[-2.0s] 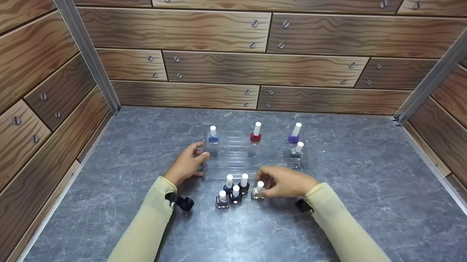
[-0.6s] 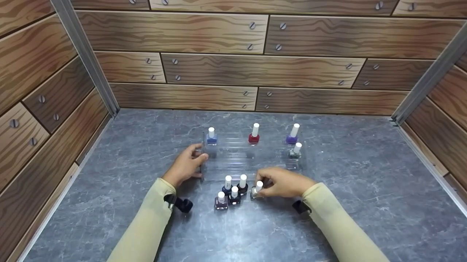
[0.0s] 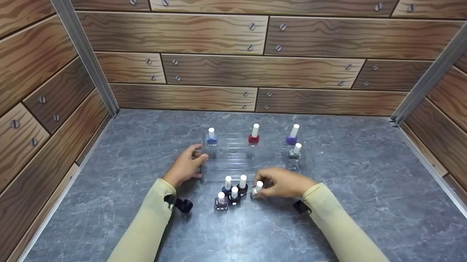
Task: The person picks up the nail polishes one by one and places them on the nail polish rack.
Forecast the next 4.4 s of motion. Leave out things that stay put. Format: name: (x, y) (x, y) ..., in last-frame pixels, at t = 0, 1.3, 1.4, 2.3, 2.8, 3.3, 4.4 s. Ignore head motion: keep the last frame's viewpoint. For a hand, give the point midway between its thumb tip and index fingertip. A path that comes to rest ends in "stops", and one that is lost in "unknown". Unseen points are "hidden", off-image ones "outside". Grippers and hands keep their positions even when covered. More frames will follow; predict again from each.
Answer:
clear glitter nail polish bottle: (257, 191) (258, 189) (258, 187) (264, 149) (266, 145) stops
right hand: (264, 193) (265, 192) (265, 190) (270, 155) (273, 149) stops

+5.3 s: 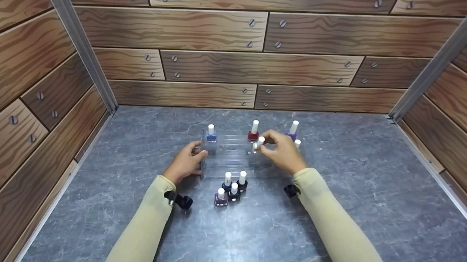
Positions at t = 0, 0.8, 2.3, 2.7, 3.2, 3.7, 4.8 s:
right hand: (265, 147) (259, 151) (281, 154) (278, 158) (278, 158) (277, 160) (262, 176)

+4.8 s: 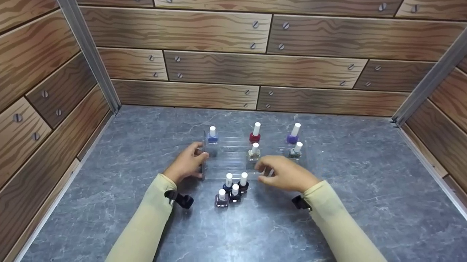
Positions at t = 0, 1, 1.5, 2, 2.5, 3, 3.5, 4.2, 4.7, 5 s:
dark maroon nail polish bottle with tall white cap: (243, 183) (242, 184) (242, 182) (242, 182) (243, 182) (243, 182) (243, 182) (243, 183) (244, 182) (249, 172)
right hand: (263, 177) (249, 188) (250, 188) (249, 188) (250, 189) (251, 189) (250, 189) (249, 190) (251, 188) (255, 179)

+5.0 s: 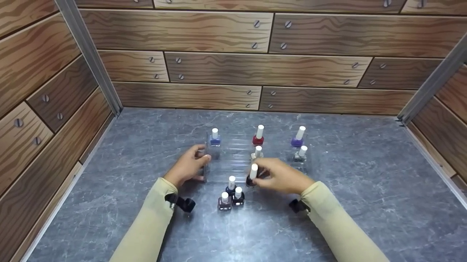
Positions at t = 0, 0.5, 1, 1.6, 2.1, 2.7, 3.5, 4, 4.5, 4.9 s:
dark maroon nail polish bottle with tall white cap: (252, 175) (267, 144) (272, 136) (263, 142) (237, 148) (219, 148) (215, 149) stops
right hand: (258, 181) (272, 150) (276, 143) (268, 146) (244, 153) (225, 152) (222, 153) (224, 151) (238, 150) (265, 155)

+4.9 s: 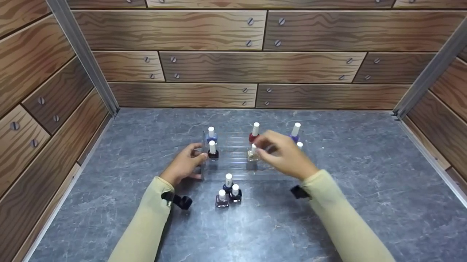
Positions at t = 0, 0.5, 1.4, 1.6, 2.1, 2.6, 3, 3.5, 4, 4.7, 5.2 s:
right hand: (261, 152) (289, 150) (284, 156) (285, 157) (285, 158) (286, 159) (286, 160) (286, 162) (284, 164) (253, 185) (244, 196)

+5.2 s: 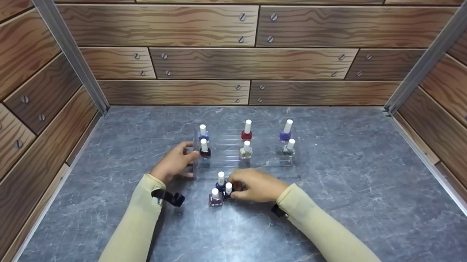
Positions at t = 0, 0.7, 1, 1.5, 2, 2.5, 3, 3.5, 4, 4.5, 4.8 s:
black square nail polish bottle: (228, 191) (241, 189) (242, 188) (246, 186) (245, 185) (245, 185) (246, 183) (246, 182) (247, 183) (256, 169) (271, 156)
right hand: (238, 194) (250, 191) (247, 189) (251, 188) (251, 188) (250, 187) (250, 186) (251, 185) (251, 186) (261, 173) (276, 161)

